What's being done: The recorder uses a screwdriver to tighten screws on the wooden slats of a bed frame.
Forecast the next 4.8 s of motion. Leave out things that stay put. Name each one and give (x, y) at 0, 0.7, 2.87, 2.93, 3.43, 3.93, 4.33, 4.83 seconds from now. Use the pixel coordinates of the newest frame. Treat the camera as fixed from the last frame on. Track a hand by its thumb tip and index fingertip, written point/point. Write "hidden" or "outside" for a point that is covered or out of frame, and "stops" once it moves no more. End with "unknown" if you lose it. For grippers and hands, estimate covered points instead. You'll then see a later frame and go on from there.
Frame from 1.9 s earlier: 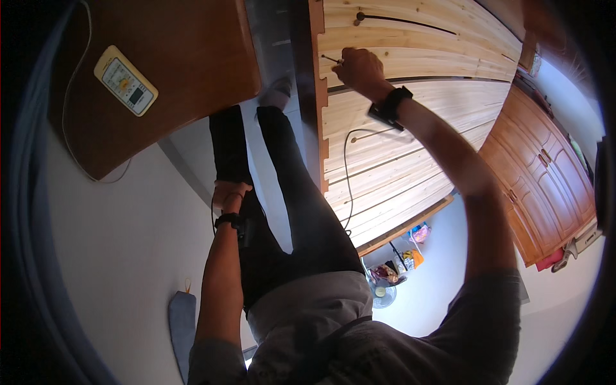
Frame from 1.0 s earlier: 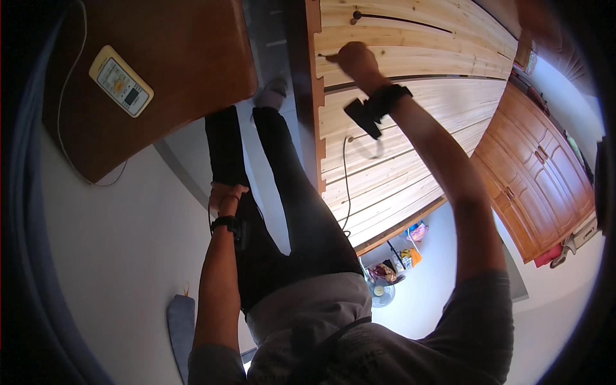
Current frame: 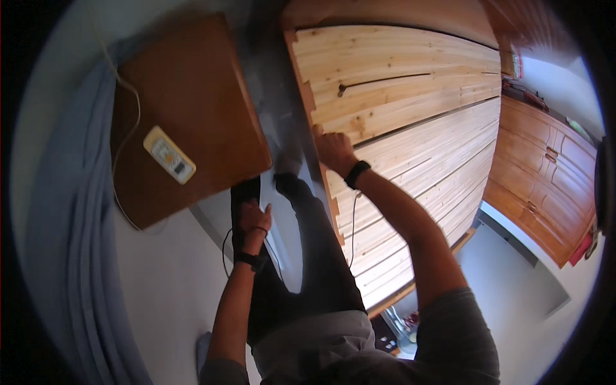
left hand: (268, 205)/(253, 201) (298, 133)/(303, 138) (316, 131)/(312, 141) (316, 131)/(312, 141) (307, 129)/(306, 138) (317, 132)/(314, 141) (327, 138)/(325, 150) (312, 126)/(307, 137)
right hand: (318, 141)/(320, 132) (311, 140)/(320, 134) (304, 144)/(303, 143) (306, 147)/(304, 144) (315, 146)/(319, 145) (304, 140)/(304, 146) (308, 163)/(311, 158) (315, 129)/(306, 138)

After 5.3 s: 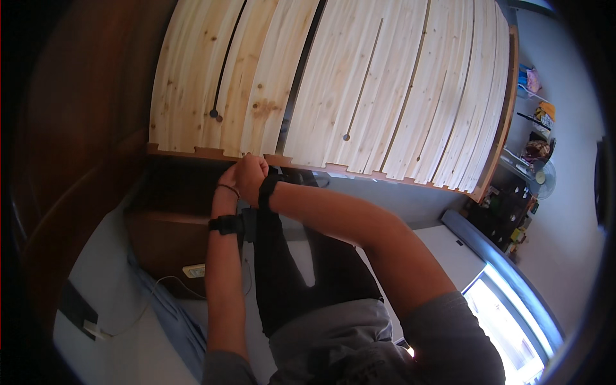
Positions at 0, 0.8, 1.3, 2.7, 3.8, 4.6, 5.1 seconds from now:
left hand: (247, 151)/(257, 158) (237, 164)/(246, 168) (248, 179)/(250, 174) (230, 159)/(240, 167) (222, 158)/(230, 160) (232, 171)/(228, 176) (227, 170)/(230, 178)
right hand: (250, 196)/(252, 184) (229, 188)/(234, 187) (236, 195)/(234, 190) (237, 163)/(241, 177) (229, 186)/(231, 165) (372, 170)/(370, 164) (341, 189)/(339, 183)

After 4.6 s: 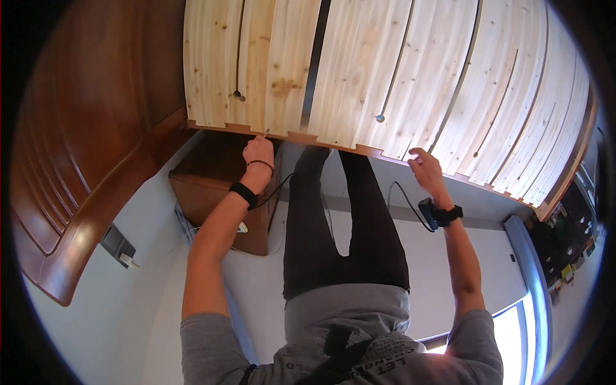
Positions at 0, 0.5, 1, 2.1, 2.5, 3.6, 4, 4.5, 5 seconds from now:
blue-handled screwdriver: (265, 137) (259, 144) (269, 137) (261, 142) (259, 144) (255, 151) (231, 174) (234, 170) (239, 167)
left hand: (262, 144)/(259, 147) (257, 142)/(258, 150) (270, 146)/(263, 144) (265, 143)/(258, 145) (259, 140)/(261, 148) (249, 149)/(255, 154) (227, 170)/(235, 174) (230, 164)/(238, 169) (235, 162)/(243, 166)
right hand: (408, 161)/(409, 153) (366, 176)/(367, 169) (343, 169)/(345, 161) (335, 168)/(337, 162) (329, 170)/(330, 164) (284, 140)/(282, 147) (273, 131)/(267, 141) (272, 141)/(275, 143) (277, 138)/(281, 139)

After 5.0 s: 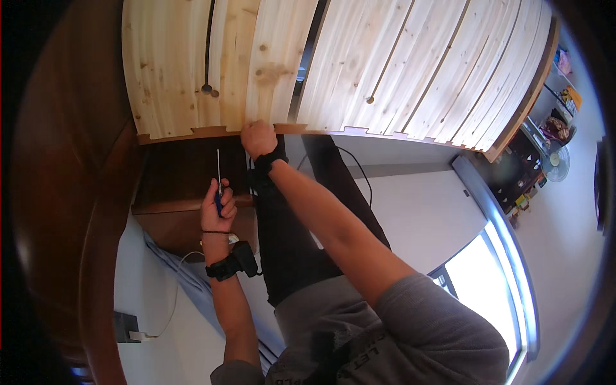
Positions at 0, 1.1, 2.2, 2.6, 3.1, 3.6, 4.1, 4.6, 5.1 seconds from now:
blue-handled screwdriver: (219, 186) (253, 161) (251, 160) (252, 160) (251, 159) (248, 149) (246, 139) (254, 155) (248, 158)
left hand: (212, 181)/(224, 183) (251, 157)/(259, 156) (247, 155)/(256, 155) (247, 153)/(256, 154) (247, 150)/(255, 153) (244, 144)/(255, 147) (242, 142)/(249, 145) (248, 149)/(253, 157) (249, 148)/(248, 155)
right hand: (244, 136)/(248, 136) (257, 174)/(257, 181) (255, 172)/(257, 184) (254, 171)/(255, 181) (258, 163)/(253, 175) (243, 159)/(244, 171) (239, 170)/(245, 164) (247, 165)/(247, 180) (247, 176)/(259, 172)

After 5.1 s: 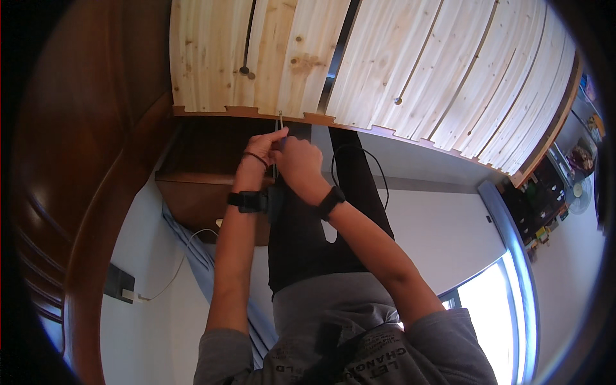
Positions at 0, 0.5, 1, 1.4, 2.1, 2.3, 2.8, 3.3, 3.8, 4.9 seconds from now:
blue-handled screwdriver: (282, 138) (289, 138) (290, 134) (284, 132) (286, 125) (283, 135) (286, 136) (288, 133) (304, 142) (371, 151)
left hand: (284, 129)/(282, 136) (286, 130)/(292, 137) (286, 128)/(287, 134) (279, 126)/(285, 135) (283, 125)/(288, 129) (281, 128)/(284, 132) (282, 132)/(288, 133) (272, 112)/(276, 118) (280, 113)/(278, 114) (287, 132)/(288, 136)
right hand: (278, 152)/(290, 151) (289, 137)/(285, 150) (293, 141)/(301, 144) (286, 150)/(292, 142) (285, 146)/(288, 135) (284, 156)/(279, 146) (289, 150)/(291, 135) (289, 148)/(287, 142) (310, 162)/(307, 157) (379, 158)/(379, 149)

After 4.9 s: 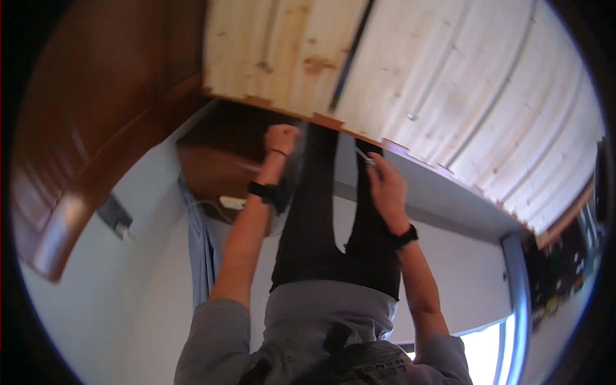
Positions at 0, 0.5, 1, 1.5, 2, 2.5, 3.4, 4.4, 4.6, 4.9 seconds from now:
blue-handled screwdriver: (370, 161) (379, 160) (355, 160) (339, 154) (249, 108) (236, 100) hidden hidden hidden hidden
left hand: (299, 130)/(300, 134) (258, 201)/(261, 201) (241, 192)/(240, 196) (241, 198)/(239, 198) (235, 126)/(246, 123) (236, 96)/(239, 96) (224, 107)/(230, 105) (211, 103)/(223, 102) (209, 104)/(223, 102) (205, 104)/(221, 102)
right hand: (376, 170)/(378, 160) (384, 164)/(384, 156) (358, 163)/(359, 155) (341, 159)/(345, 150) (248, 113)/(253, 104) (231, 106)/(235, 100) (213, 116)/(218, 108) (212, 120)/(218, 117) (218, 115)/(222, 114) (213, 115)/(221, 114)

